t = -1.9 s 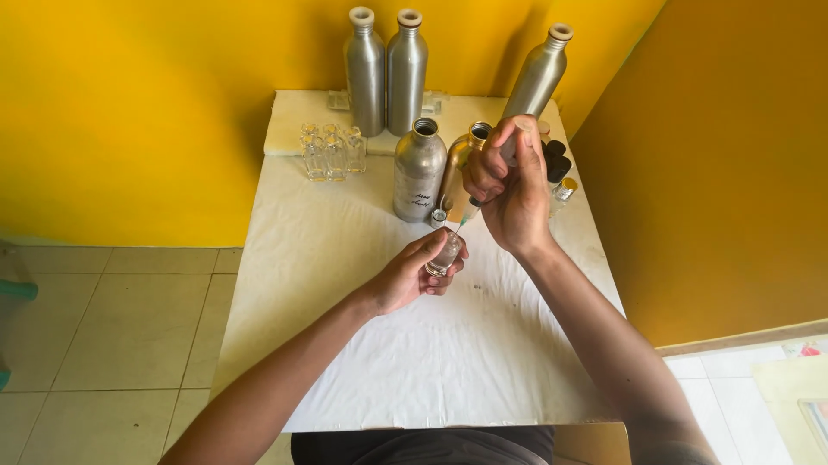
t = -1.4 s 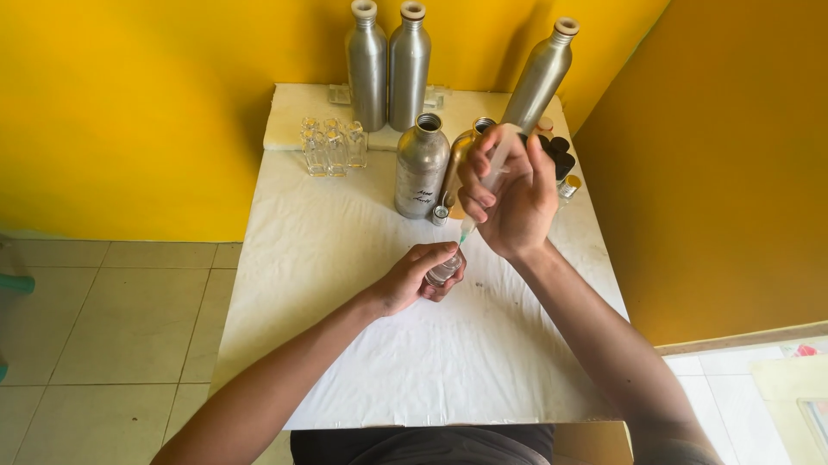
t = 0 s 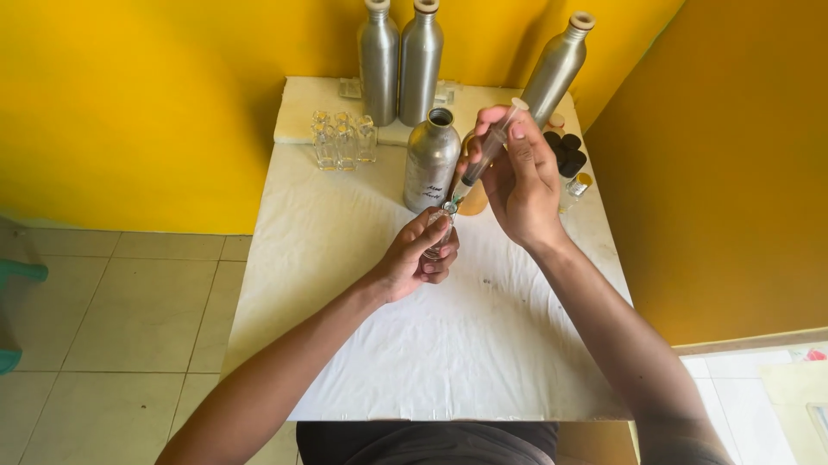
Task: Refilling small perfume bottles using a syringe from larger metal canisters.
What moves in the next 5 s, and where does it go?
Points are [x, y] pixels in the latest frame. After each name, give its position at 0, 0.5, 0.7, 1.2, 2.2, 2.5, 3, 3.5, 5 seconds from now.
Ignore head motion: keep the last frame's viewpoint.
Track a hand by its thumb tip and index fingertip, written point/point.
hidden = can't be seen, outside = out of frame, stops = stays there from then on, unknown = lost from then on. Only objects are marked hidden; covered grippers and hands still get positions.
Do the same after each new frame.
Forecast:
clear plastic syringe with needle: [488, 152] [497, 134] [510, 111] [484, 29] [445, 78] [445, 85] [451, 85] [449, 81] [471, 72]
left hand: [446, 219]/[452, 222] [434, 212]/[462, 222] [434, 212]/[454, 235] [432, 216]/[450, 237] [440, 220]/[453, 244] stops
right hand: [517, 126]/[484, 109] [534, 97]/[505, 101] [554, 73]/[522, 80] outside [454, 48]/[427, 64] [462, 45]/[430, 57] [467, 50]/[434, 50] [470, 47]/[435, 49] [465, 78]/[456, 37]

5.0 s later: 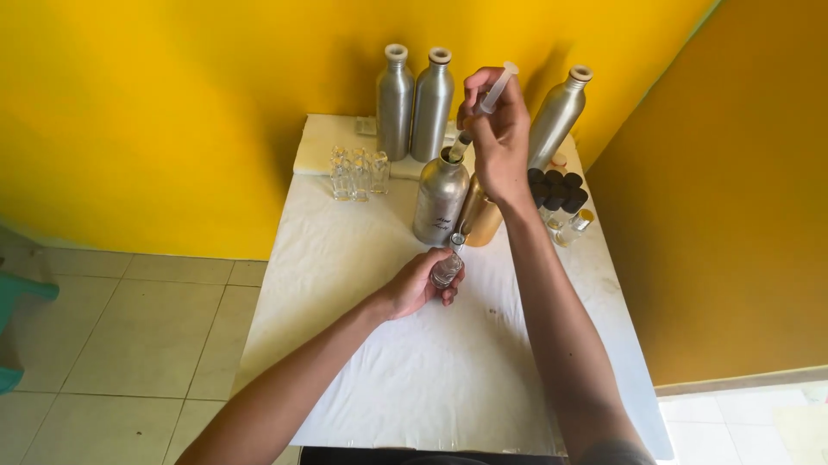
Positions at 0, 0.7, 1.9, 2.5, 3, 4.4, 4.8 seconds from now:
clear plastic syringe with needle: [480, 114] [506, 158] [493, 206] [490, 205] [494, 204] [478, 200] [476, 203]
left hand: [448, 250]/[458, 271] [449, 243]/[457, 268] [453, 255]/[453, 275] [453, 256]/[453, 276] [454, 255]/[453, 275] [462, 259]/[470, 284] [460, 257]/[467, 282]
right hand: [474, 118]/[467, 84] [536, 140]/[491, 158] [528, 166]/[510, 212] [518, 172]/[506, 212] [520, 173]/[509, 210] [490, 169]/[470, 182] [486, 172]/[457, 172]

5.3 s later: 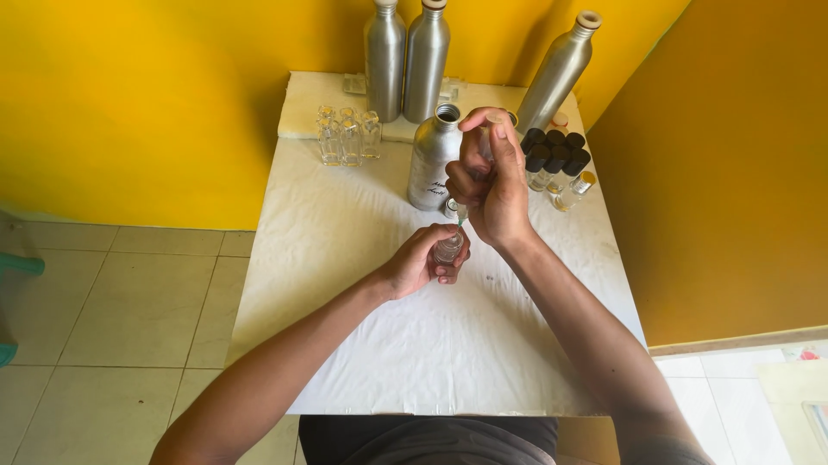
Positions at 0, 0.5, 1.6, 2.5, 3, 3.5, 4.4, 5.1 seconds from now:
clear plastic syringe with needle: [480, 163] [486, 161] [484, 178] [474, 162] [480, 166] [481, 168] [458, 86] [455, 81]
right hand: [498, 130]/[468, 127] [510, 122]/[478, 124] [506, 137]/[493, 186] [495, 130]/[463, 122] [499, 129]/[480, 142] [510, 129]/[488, 141] [470, 61]/[450, 76] [472, 52]/[440, 57]

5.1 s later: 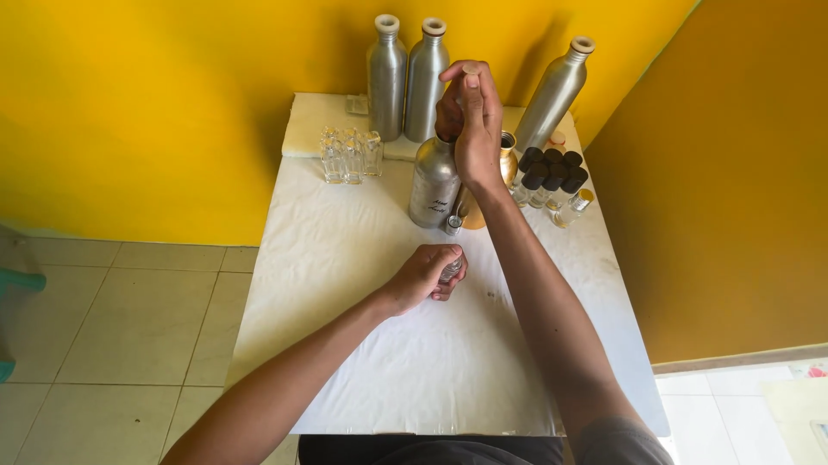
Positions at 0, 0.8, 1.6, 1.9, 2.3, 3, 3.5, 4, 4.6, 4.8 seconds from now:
clear plastic syringe with needle: [459, 103] [458, 100] [459, 103] [459, 104] [460, 97] [475, 83] [521, 108] [501, 175] [497, 195] [493, 204]
left hand: [457, 251]/[454, 279] [459, 248]/[454, 278] [459, 251]/[455, 278] [458, 249]/[457, 278] [459, 245]/[457, 274] [458, 247]/[456, 274] [455, 241]/[454, 273] stops
right hand: [475, 77]/[444, 80] [472, 75]/[441, 77] [474, 74]/[444, 77] [474, 75]/[442, 74] [474, 72]/[443, 76] [475, 95]/[467, 61] [537, 103]/[523, 65] [553, 143]/[509, 191] [552, 159]/[506, 215] [547, 168]/[504, 225]

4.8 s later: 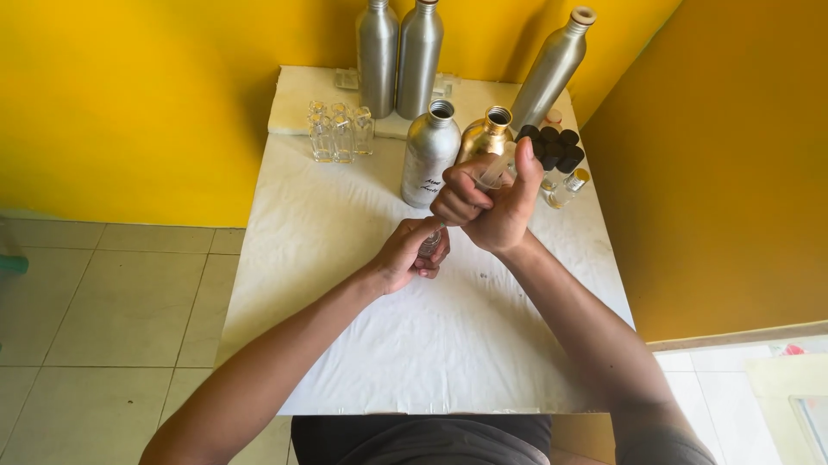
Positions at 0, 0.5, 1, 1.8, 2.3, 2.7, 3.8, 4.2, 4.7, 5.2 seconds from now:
clear plastic syringe with needle: [483, 181] [476, 182] [474, 179] [478, 176] [477, 174] [467, 166] [478, 40] [444, 67] [449, 76] [459, 79]
left hand: [446, 217]/[434, 253] [447, 221]/[433, 253] [451, 223]/[435, 253] [451, 226]/[439, 253] [450, 222]/[439, 253] [443, 213]/[437, 258] [438, 227]/[435, 261] [440, 224]/[437, 258] [448, 224]/[446, 263] [450, 224]/[450, 260]
right hand: [538, 142]/[494, 202] [516, 144]/[488, 199] [506, 143]/[489, 191] [506, 143]/[492, 186] [506, 139]/[486, 188] [496, 132]/[457, 171] outside [456, 40]/[425, 53] [464, 46]/[436, 51] [471, 54]/[457, 80]

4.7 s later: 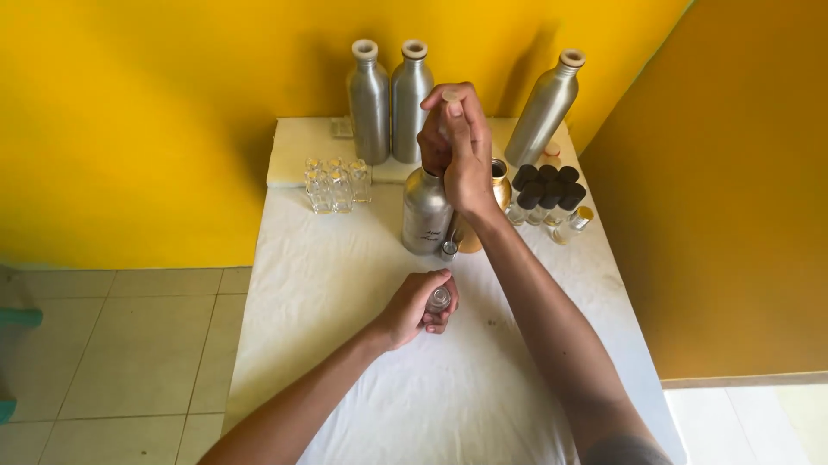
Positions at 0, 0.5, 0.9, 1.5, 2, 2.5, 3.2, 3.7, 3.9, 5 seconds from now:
clear plastic syringe with needle: [442, 129] [454, 131] [449, 127] [439, 119] [441, 120] [450, 108] [507, 100] [529, 104] [477, 92] [468, 102]
right hand: [456, 101]/[428, 105] [464, 106]/[452, 131] [459, 103]/[436, 111] [454, 92]/[430, 112] [457, 95]/[435, 105] [448, 109]/[442, 93] [513, 96]/[497, 55] [586, 88]/[511, 89] [514, 66]/[468, 57] [495, 82]/[466, 64]

